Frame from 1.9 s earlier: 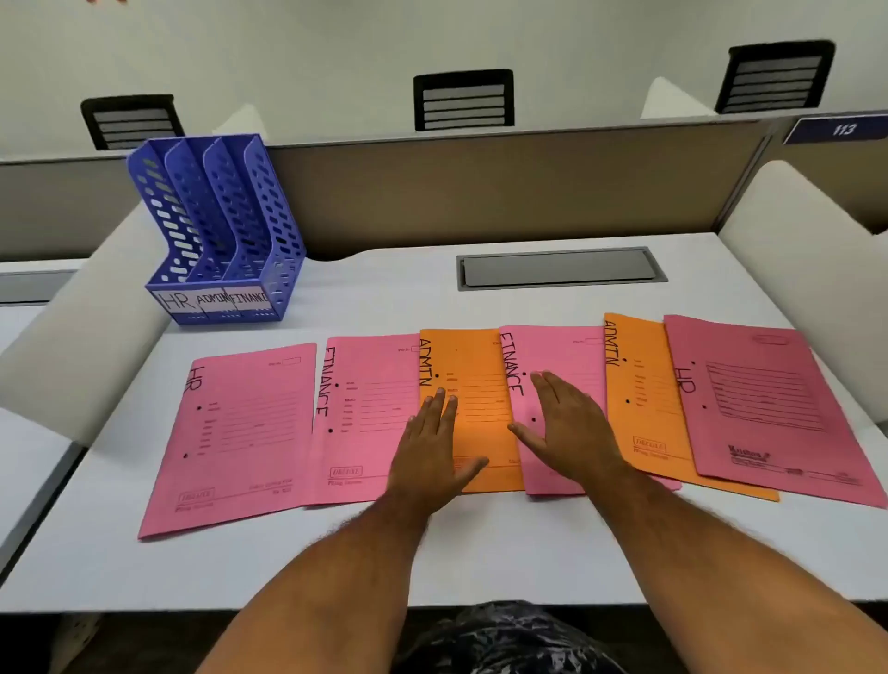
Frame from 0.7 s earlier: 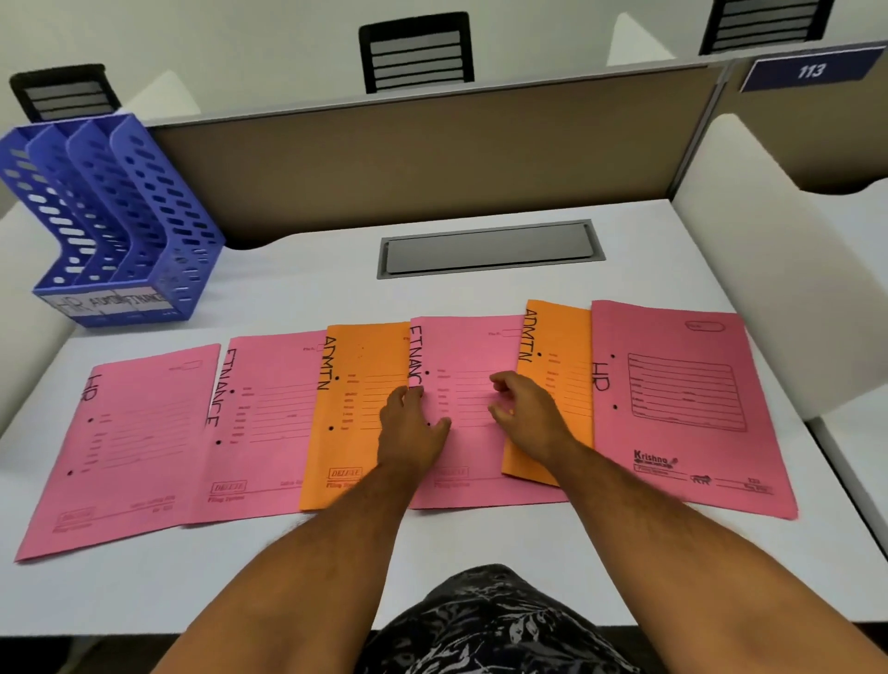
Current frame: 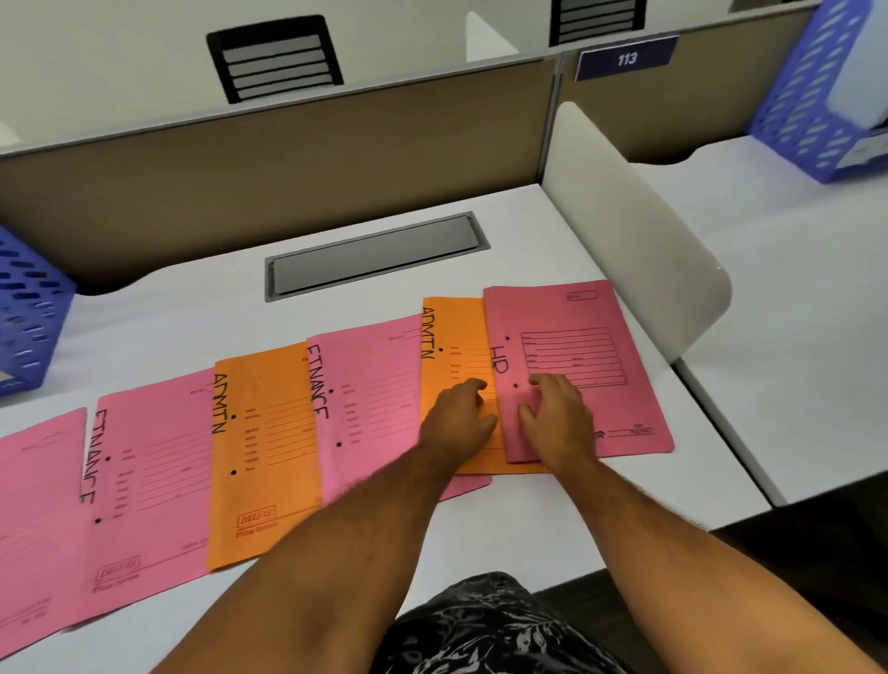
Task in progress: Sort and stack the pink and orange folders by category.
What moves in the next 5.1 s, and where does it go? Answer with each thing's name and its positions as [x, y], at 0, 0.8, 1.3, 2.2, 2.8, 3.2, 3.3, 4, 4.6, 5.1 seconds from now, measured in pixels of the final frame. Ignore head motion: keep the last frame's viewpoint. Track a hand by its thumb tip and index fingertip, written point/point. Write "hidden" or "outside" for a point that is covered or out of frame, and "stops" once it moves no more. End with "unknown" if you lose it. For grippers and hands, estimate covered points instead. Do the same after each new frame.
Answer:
dark pink HR folder: [572, 367] [548, 329] [307, 350] outside outside outside outside outside outside outside
pink FINANCE folder: [150, 486] [150, 486] [150, 486] [150, 486] [150, 486] [150, 486] [150, 486] [150, 486] [150, 486] [115, 476]
orange ADMIN folder: [265, 452] [265, 452] [265, 452] [265, 452] [265, 452] [265, 452] [265, 452] [265, 452] [265, 452] [231, 448]
left hand: [495, 416]/[483, 383] [474, 372]/[479, 353] [221, 433]/[220, 399] outside outside outside outside outside [88, 505]/[66, 484] [40, 464]/[35, 455]
right hand: [528, 404]/[537, 382] [524, 393]/[539, 373] [374, 385]/[386, 360] [45, 569]/[42, 511] [9, 588]/[8, 540] [12, 581]/[11, 553] [20, 576]/[15, 552] [31, 538]/[48, 494] [197, 494]/[219, 460] [226, 503]/[238, 450]

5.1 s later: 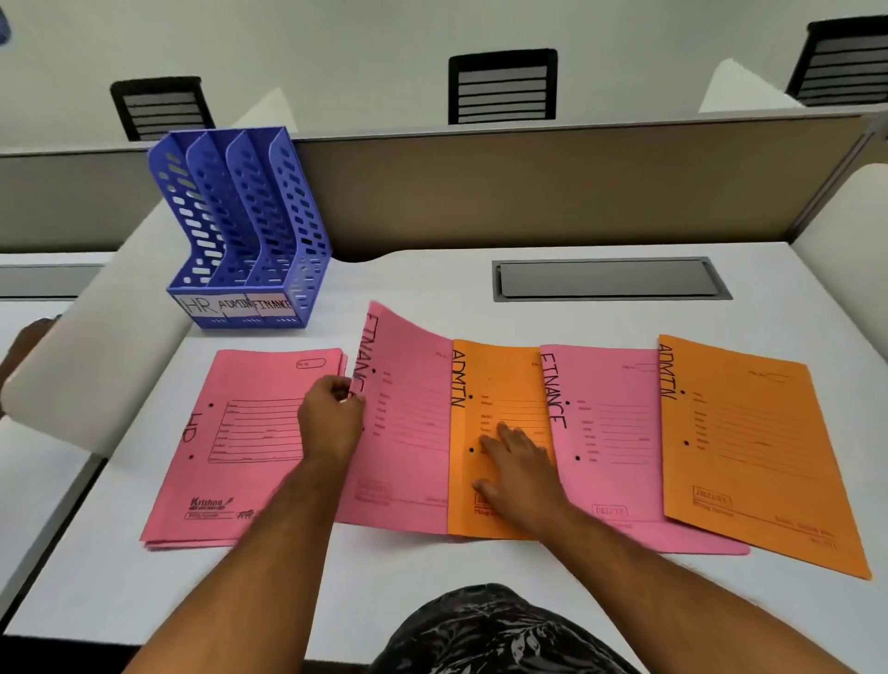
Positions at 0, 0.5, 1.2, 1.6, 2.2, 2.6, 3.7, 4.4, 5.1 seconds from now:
pink FINANCE folder: [402, 424] [405, 340] [553, 381] [555, 431] [630, 456] [625, 451] [613, 455] [618, 451] [618, 462]
orange ADMIN folder: [499, 431] [468, 438] [472, 459] stops
pink FINANCE folder: [608, 442] [608, 442] [608, 442] [608, 442] [534, 375] hidden hidden hidden hidden
orange ADMIN folder: [752, 447] [752, 447] [752, 447] [752, 447] [752, 447] [752, 447] [752, 447] [752, 447] [774, 416]
left hand: [357, 395]/[355, 386] [366, 328]/[366, 308] [488, 350]/[489, 338] [495, 403]/[497, 391] [561, 442]/[548, 432] [568, 445]/[555, 422] [544, 458]/[539, 455] [552, 446]/[542, 435] [701, 473]/[694, 463]
right hand: [473, 479]/[483, 433] [426, 488]/[429, 438] [611, 424]/[613, 416] [621, 464]/[649, 430] [682, 480]/[709, 450] [683, 488]/[694, 447] [669, 498]/[694, 459] [677, 511]/[693, 461] [795, 502]/[802, 510]

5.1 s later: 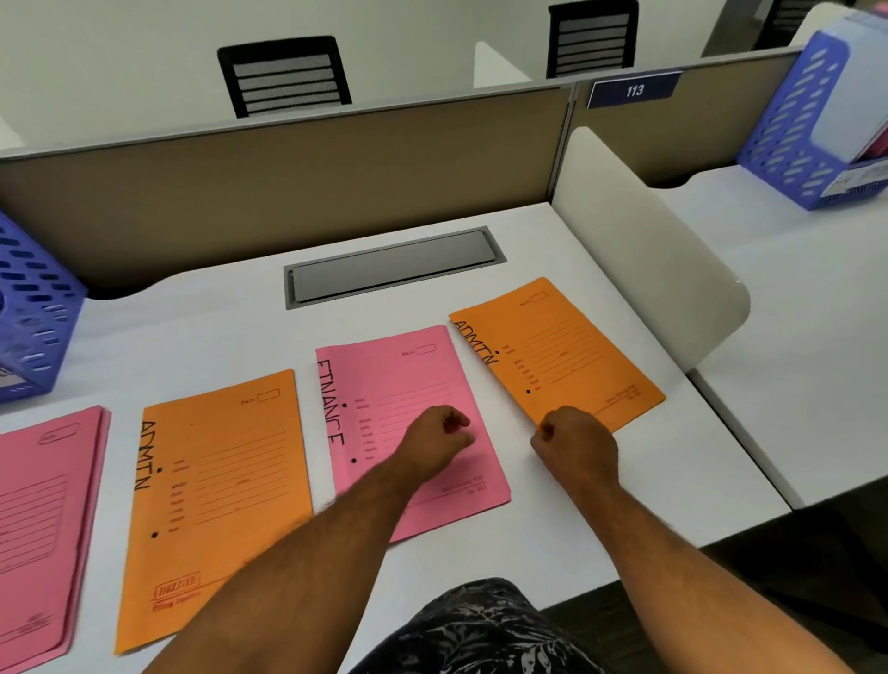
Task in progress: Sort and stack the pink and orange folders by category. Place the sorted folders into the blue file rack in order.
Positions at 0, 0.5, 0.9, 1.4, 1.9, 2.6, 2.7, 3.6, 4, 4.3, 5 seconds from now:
dark pink HR folder: [35, 535] [35, 535] [35, 535] [35, 535] [35, 535] [35, 535] [35, 535] [23, 541] [52, 526] [41, 528] [27, 532]
light pink HR folder: [86, 556] [86, 556] [86, 556] [86, 556] [86, 556] [86, 556] [86, 556] outside outside outside [17, 662]
orange ADMIN folder: [555, 356] [452, 330] [306, 354] [181, 493] [203, 502] [228, 479] [231, 478] [273, 451] stops
left hand: [471, 431]/[468, 423] [440, 365]/[447, 356] [273, 401]/[276, 380] [131, 529]/[125, 506] [153, 544]/[137, 509] [163, 514]/[151, 483] [159, 515]/[147, 481] outside outside outside outside
right hand: [544, 432]/[549, 438] [454, 409]/[458, 403] [411, 397]/[428, 362] [286, 510]/[283, 463] [256, 610]/[268, 513] [256, 582]/[271, 499] [255, 579]/[267, 503] outside/[47, 557] outside/[77, 552] outside/[67, 550] outside/[44, 543]

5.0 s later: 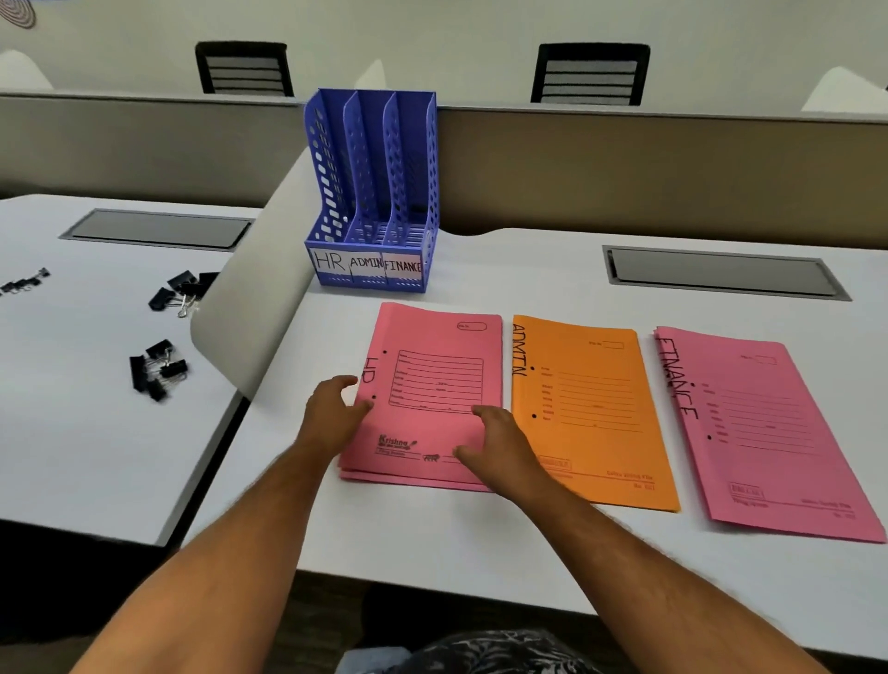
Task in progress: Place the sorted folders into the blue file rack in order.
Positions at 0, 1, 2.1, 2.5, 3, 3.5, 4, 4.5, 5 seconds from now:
dark pink HR folder: [430, 392] [421, 373] [247, 90] [266, 89] [302, 126] [311, 151] stops
light pink HR folder: [413, 484] [439, 416] [439, 416] [439, 416] [439, 416] [439, 416] [439, 416] [445, 405] [433, 378]
left hand: [369, 400]/[352, 379] [369, 349]/[373, 345] [230, 145]/[230, 150] [256, 142]/[253, 142] [297, 185]/[290, 182] [311, 240]/[301, 231] [353, 381]/[351, 368] [369, 370]/[371, 387] [367, 345]/[375, 343]
right hand: [451, 447]/[473, 404] [420, 426]/[444, 400] [276, 241]/[293, 195] [296, 228]/[307, 188] [317, 235]/[329, 211] [334, 271]/[349, 247] [393, 396]/[416, 365] [404, 428]/[426, 404] [356, 403]/[403, 365]

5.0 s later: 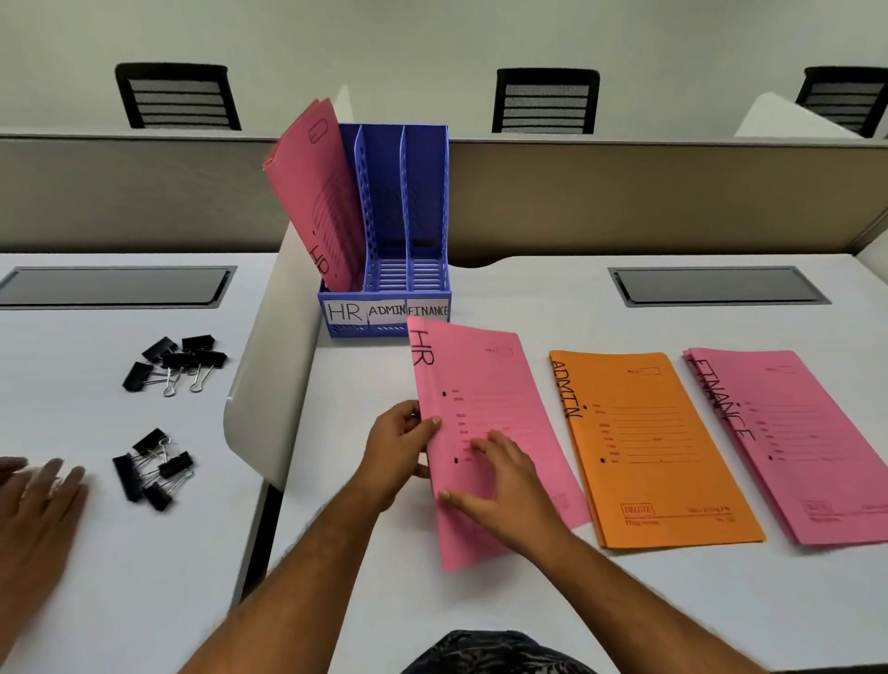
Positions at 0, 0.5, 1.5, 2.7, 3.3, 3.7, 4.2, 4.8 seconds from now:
light pink HR folder: [488, 434] [351, 237] [291, 150] [315, 193] stops
orange ADMIN folder: [647, 445] [647, 445] [647, 445] [647, 445] [647, 445] [621, 442] [632, 439] [526, 316]
left hand: [432, 414]/[438, 409] [336, 278]/[340, 293] [294, 196]/[296, 205] [399, 324]/[390, 325] [574, 439]/[558, 428] [587, 444]/[584, 436] [599, 420]/[602, 419] [528, 340]/[518, 332]
right hand: [439, 487]/[472, 429] [371, 376]/[387, 320] [323, 269]/[336, 224] [462, 340]/[466, 317] [622, 450]/[625, 420] [640, 483]/[641, 447] [645, 475]/[644, 450] [532, 406]/[546, 348]

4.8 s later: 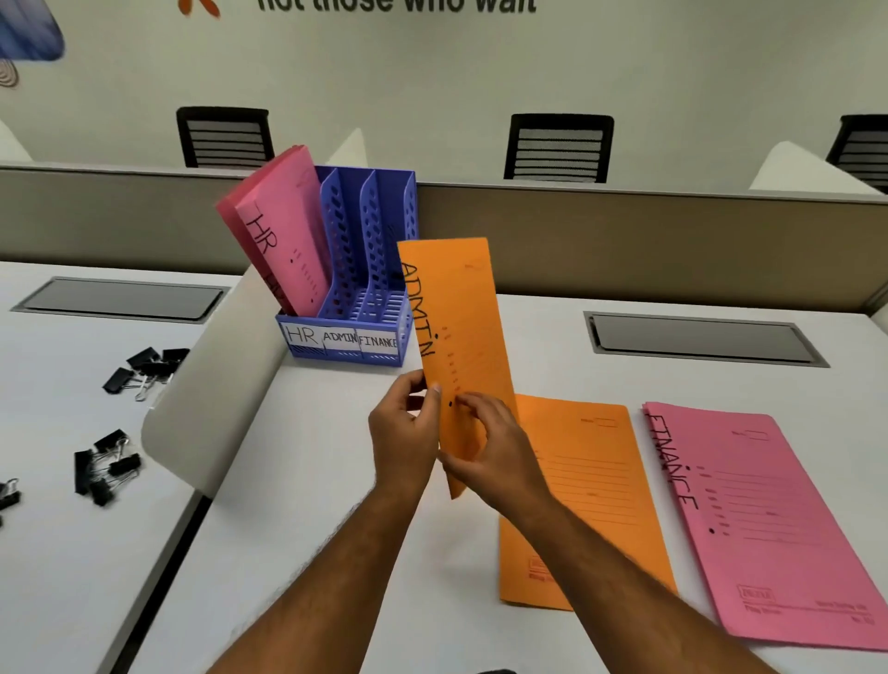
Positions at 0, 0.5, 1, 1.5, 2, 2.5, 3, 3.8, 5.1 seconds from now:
orange ADMIN folder: [583, 493] [583, 493] [583, 493] [583, 493] [583, 493] [583, 493] [583, 493] [574, 497] [431, 312]
orange ADMIN folder: [461, 354] [280, 241] [265, 183] [307, 194] [310, 219] [330, 237] stops
left hand: [427, 380]/[423, 371] [260, 305]/[261, 300] [254, 241]/[252, 236] [296, 255]/[293, 253] [302, 281]/[299, 277] [317, 310]/[319, 310] [424, 445]/[421, 427] [520, 480]/[520, 472] [398, 354]/[405, 366]
right hand: [427, 446]/[454, 389] [289, 366]/[309, 318] [284, 293]/[301, 276] [320, 295]/[336, 291] [325, 312]/[343, 304] [336, 318]/[354, 309] [445, 445]/[456, 431] [550, 531]/[578, 494] [400, 410]/[435, 364]

